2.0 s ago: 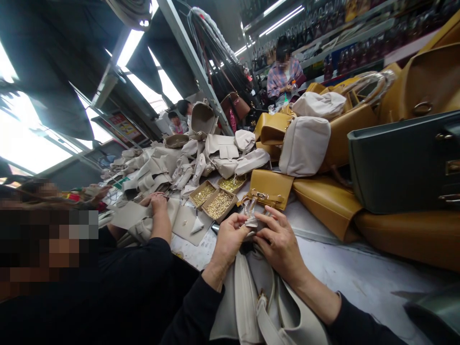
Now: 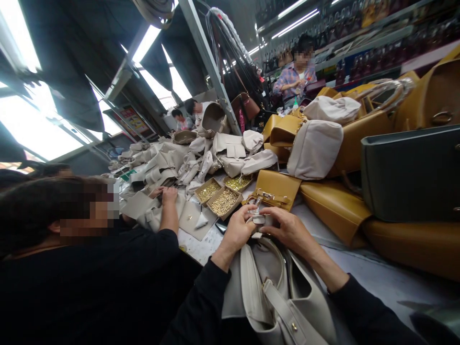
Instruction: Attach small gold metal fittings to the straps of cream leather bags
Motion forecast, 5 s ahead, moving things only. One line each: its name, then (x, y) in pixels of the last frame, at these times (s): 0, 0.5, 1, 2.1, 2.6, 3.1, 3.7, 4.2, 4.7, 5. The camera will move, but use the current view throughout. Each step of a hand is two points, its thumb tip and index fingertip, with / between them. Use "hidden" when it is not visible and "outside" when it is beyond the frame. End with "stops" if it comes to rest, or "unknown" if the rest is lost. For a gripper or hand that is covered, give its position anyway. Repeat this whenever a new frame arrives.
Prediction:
cream leather bag with strap: (273, 289) (274, 288) (274, 284) (275, 281) (264, 292) (254, 295) (249, 281) (252, 308) (259, 301) (260, 289)
left hand: (260, 223)/(259, 209) (254, 225)/(260, 214) (254, 228)/(260, 220) (256, 227)/(259, 220) (250, 248)/(249, 242) (245, 259)/(247, 255) (246, 287)/(242, 274) (235, 256)/(237, 249) (247, 240)/(247, 238) (244, 239)/(245, 239)
right hand: (262, 227)/(260, 215) (264, 225)/(259, 218) (262, 227)/(257, 224) (263, 227)/(257, 225) (259, 248)/(252, 240) (259, 263)/(249, 255) (259, 284)/(247, 273) (246, 252)/(240, 252) (249, 237)/(252, 237) (248, 236)/(252, 237)

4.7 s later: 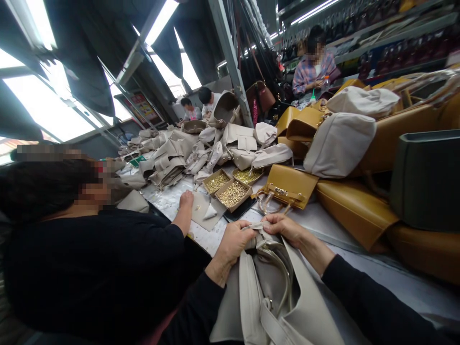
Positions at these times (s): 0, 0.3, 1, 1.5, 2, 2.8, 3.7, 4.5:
cream leather bag with strap: (270, 292) (271, 282) (257, 255) (255, 252) (254, 253) (259, 278) (283, 305) (289, 301)
small gold metal fitting: hidden hidden hidden hidden hidden (249, 212) (273, 255) (280, 281)
left hand: (258, 232)/(258, 230) (256, 231)/(256, 230) (245, 240)/(246, 237) (246, 242)/(248, 236) (242, 243)/(244, 237) (242, 248)/(241, 241) (270, 291)/(265, 278) (280, 308)/(280, 296)
right hand: (262, 229)/(263, 229) (261, 228)/(263, 230) (242, 192)/(242, 193) (234, 201)/(236, 198) (231, 195)/(231, 196) (251, 214)/(250, 212) (274, 248)/(272, 252) (278, 275)/(276, 285)

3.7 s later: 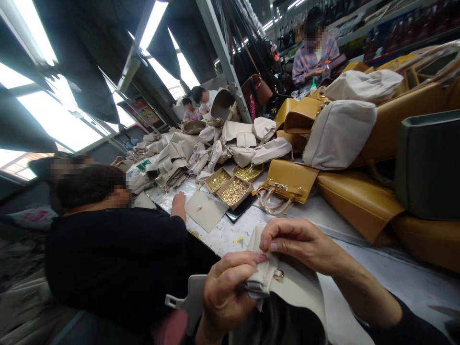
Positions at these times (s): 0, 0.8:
small gold metal fitting: (266, 254) (272, 279)
left hand: (264, 288)/(259, 277) (272, 305)/(272, 294)
right hand: (266, 247)/(265, 250) (269, 273)/(269, 283)

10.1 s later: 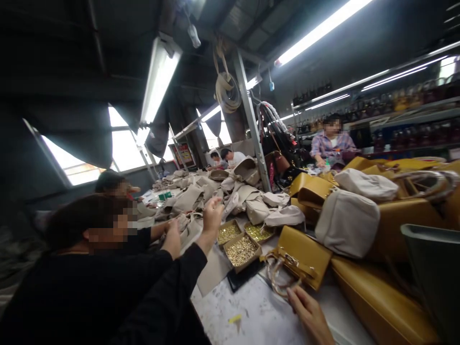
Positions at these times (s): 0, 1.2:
left hand: (232, 211)/(231, 208) (236, 271)/(237, 268)
right hand: (288, 290)/(292, 307) (254, 212)/(257, 210)

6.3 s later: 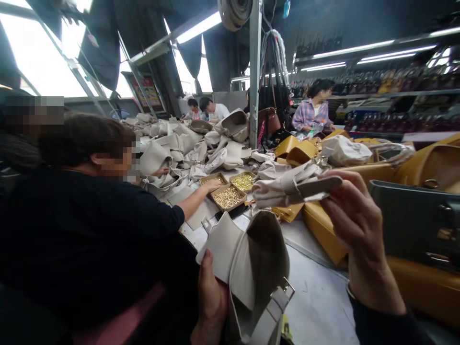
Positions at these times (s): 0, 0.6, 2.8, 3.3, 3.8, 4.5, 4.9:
cream leather bag with strap: (252, 278) (250, 264) (251, 282) (245, 276) (251, 281) (267, 280) (271, 281)
cream fabric inner pouch: (291, 187) (282, 210) (316, 163) (257, 297) (262, 264) (276, 302) (279, 305)
left hand: (207, 250)/(211, 239) (207, 218)/(207, 212) (204, 254)/(212, 243) (206, 252)/(213, 240) (214, 261)/(223, 243) (231, 264)/(247, 253) (254, 254)/(254, 262)
right hand: (320, 198)/(315, 191) (311, 222)/(302, 219) (338, 171)/(340, 168) (282, 274)/(274, 281) (294, 255)/(285, 261) (307, 302)/(313, 316) (299, 310)/(306, 321)

